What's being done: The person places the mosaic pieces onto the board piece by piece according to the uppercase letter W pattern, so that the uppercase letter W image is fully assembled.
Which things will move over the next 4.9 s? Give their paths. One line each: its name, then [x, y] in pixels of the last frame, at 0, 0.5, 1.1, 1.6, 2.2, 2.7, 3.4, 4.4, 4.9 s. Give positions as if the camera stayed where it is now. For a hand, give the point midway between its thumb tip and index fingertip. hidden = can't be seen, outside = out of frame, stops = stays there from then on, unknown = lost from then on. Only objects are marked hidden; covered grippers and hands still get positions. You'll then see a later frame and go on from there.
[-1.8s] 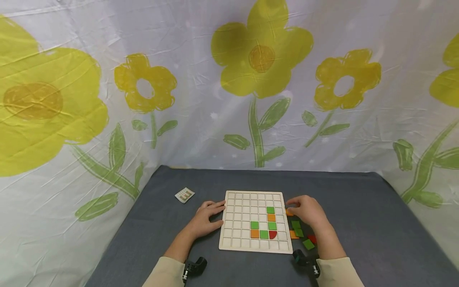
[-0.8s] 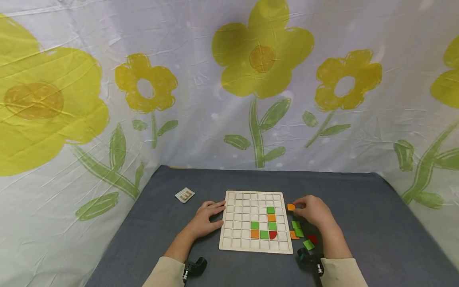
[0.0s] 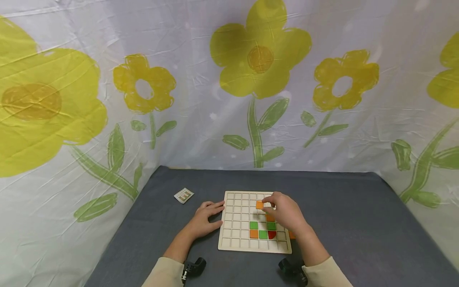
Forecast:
orange square tile: [260, 205] [253, 216] stops
green square tile: [298, 232] [298, 232] [298, 232] [298, 232] [298, 232] [298, 232] [298, 230] [273, 216] [251, 223]
right hand: [256, 206] [249, 215] [251, 216] [253, 214] [278, 206] [294, 226] [291, 231] [269, 217] [247, 224]

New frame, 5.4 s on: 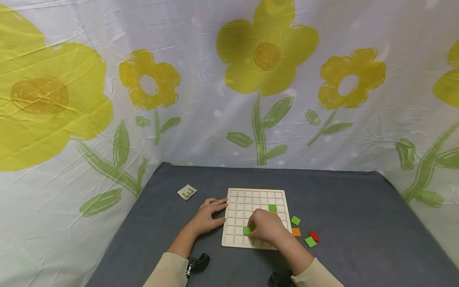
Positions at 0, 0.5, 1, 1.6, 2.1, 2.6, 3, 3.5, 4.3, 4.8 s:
red quarter-circle tile: [314, 237] [314, 237] [314, 237] [314, 237] [316, 237] [318, 236] [300, 228] [265, 220] [237, 229] [237, 228]
right hand: [244, 231] [244, 230] [254, 226] [296, 233] [308, 240] [310, 239] [291, 229] [258, 221] [235, 230] [234, 230]

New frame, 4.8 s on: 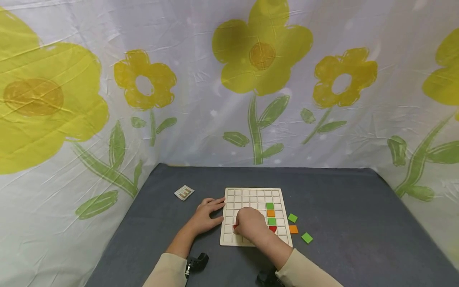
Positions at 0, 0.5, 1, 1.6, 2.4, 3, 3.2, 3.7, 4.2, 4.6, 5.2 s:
green square tile: [293, 218] [293, 218] [292, 217] [292, 216] [261, 206] [237, 219] stops
right hand: [232, 229] [238, 222] [277, 212] [285, 218] [255, 209] [233, 219] [232, 220] [233, 220] [242, 215] [268, 216] [286, 229]

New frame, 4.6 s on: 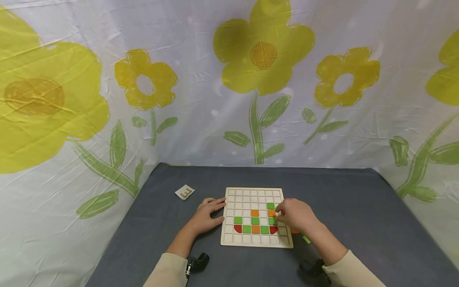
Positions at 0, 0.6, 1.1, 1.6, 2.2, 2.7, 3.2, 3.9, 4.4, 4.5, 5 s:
orange square tile: [294, 230] [294, 229] [292, 216] [258, 208] [237, 212] stops
green square tile: [307, 239] [307, 239] [307, 239] [307, 239] [307, 239] [307, 239] [307, 239] [307, 239] [307, 237] [307, 237] [296, 219]
right hand: [269, 217] [287, 229] [286, 217] [253, 208] [232, 211] [234, 212] [240, 208] [277, 223] [298, 240] [298, 240] [285, 222]

